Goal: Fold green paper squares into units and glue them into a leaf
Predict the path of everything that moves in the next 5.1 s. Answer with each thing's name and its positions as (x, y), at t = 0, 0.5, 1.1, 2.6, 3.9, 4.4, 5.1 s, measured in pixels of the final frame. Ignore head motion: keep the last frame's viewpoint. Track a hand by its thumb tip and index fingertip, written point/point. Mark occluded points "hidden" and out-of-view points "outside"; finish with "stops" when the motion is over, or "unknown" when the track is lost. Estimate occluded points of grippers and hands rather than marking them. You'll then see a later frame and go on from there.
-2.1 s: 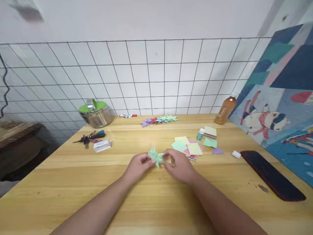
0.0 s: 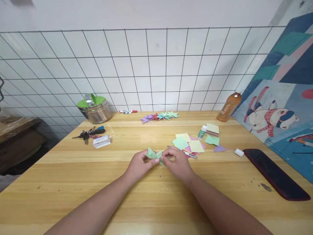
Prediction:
green origami leaf: (156, 156) (155, 154) (154, 152) (153, 145) stops
green paper square: (180, 144) (180, 144) (180, 144) (180, 144) (187, 144) (157, 159) (156, 158)
left hand: (159, 160)/(159, 156) (158, 157)/(159, 155) (156, 155)/(158, 155) (146, 153)/(151, 146) (152, 158)/(157, 153) (151, 150)/(161, 158) (156, 155)/(159, 153)
right hand: (162, 156)/(162, 159) (158, 160)/(159, 156) (159, 160)/(159, 150) (197, 139)/(194, 137) (188, 147)/(188, 148) (164, 164)/(159, 161) (164, 162)/(157, 161)

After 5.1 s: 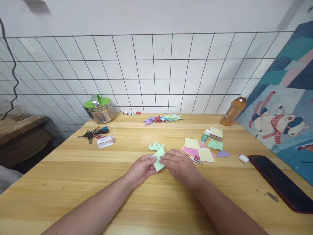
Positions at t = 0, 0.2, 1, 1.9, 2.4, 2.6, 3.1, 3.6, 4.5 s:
green paper square: (158, 161) (160, 160) (163, 159) (163, 162) (163, 162) (162, 155) stops
left hand: (158, 158)/(161, 156) (159, 160)/(161, 157) (162, 162)/(167, 161) (164, 164)/(165, 170) (165, 167)/(163, 174) (163, 161)/(162, 166) stops
right hand: (166, 165)/(159, 164) (169, 162)/(162, 163) (166, 157)/(167, 159) (166, 159)/(165, 161) (166, 159)/(165, 161) (163, 160)/(164, 153) (162, 159)/(166, 162) (171, 154)/(174, 156) (168, 155)/(171, 159)

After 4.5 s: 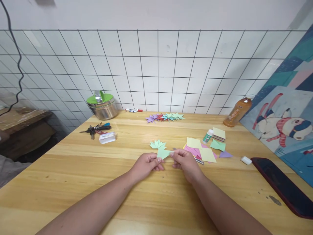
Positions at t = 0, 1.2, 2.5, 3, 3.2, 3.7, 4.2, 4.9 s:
green paper square: (163, 154) (164, 154) (165, 155) (163, 155) (161, 156) (161, 156) (160, 161) (164, 156)
left hand: (163, 158)/(164, 163) (166, 161)/(166, 164) (164, 161)/(165, 159) (165, 161)/(163, 159) (165, 160)/(165, 159) (164, 159)/(164, 160) (167, 166)/(160, 169) (163, 159)/(164, 162)
right hand: (170, 153)/(173, 157) (164, 157)/(165, 158) (165, 158)/(168, 160) (168, 155)/(172, 160) (167, 157)/(169, 161) (175, 148)/(169, 150) (164, 164)/(163, 158) (168, 159)/(165, 161)

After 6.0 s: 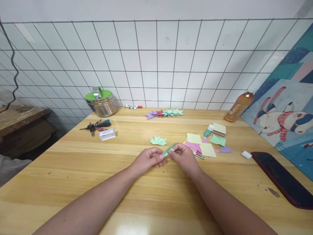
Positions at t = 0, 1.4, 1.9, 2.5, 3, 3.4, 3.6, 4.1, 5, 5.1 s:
green paper square: (168, 151) (165, 147) (165, 148) (165, 148) (164, 149) (174, 143) (170, 145) (167, 152) (169, 157) (168, 157)
right hand: (168, 151)/(172, 153) (167, 151)/(169, 152) (165, 152)/(164, 151) (166, 152)/(166, 153) (166, 153)/(165, 150) (173, 146)/(172, 145) (170, 148)/(169, 147) (168, 156)/(170, 158) (165, 152)/(167, 153) (165, 152)/(166, 152)

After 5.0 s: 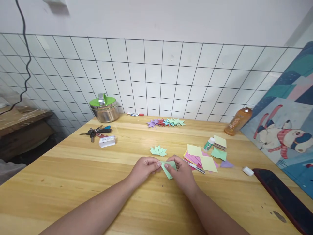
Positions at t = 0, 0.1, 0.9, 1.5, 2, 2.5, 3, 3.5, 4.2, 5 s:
green paper square: (169, 169) (169, 169) (165, 172) (167, 175) (166, 176) (166, 176) (165, 175) (165, 166) (162, 171) (164, 174)
left hand: (162, 163)/(163, 168) (163, 163)/(163, 168) (161, 161)/(161, 168) (163, 165)/(163, 170) (164, 167)/(163, 171) (164, 168)/(162, 171) (161, 166)/(160, 170) (166, 166)/(166, 164) (166, 170)/(164, 176) (167, 176)/(159, 181)
right hand: (165, 164)/(167, 165) (165, 164)/(167, 164) (166, 168)/(160, 166) (165, 166)/(164, 170) (165, 168)/(163, 172) (165, 169)/(164, 173) (167, 170)/(167, 175) (168, 162)/(168, 168) (165, 165)/(164, 159) (167, 163)/(167, 167)

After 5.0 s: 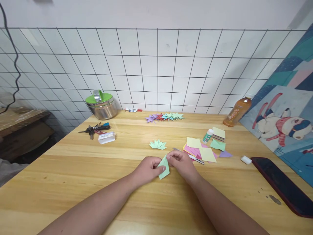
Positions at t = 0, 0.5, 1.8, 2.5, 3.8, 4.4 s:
green paper square: (164, 166) (164, 168) (159, 164) stops
left hand: (166, 168)/(159, 173) (169, 169)/(164, 174) (163, 155)/(163, 162) (161, 154)/(164, 158) (160, 152)/(159, 157) (158, 150)/(157, 155)
right hand: (167, 155)/(167, 159) (166, 157)/(167, 161) (163, 162)/(161, 164) (163, 164)/(164, 167) stops

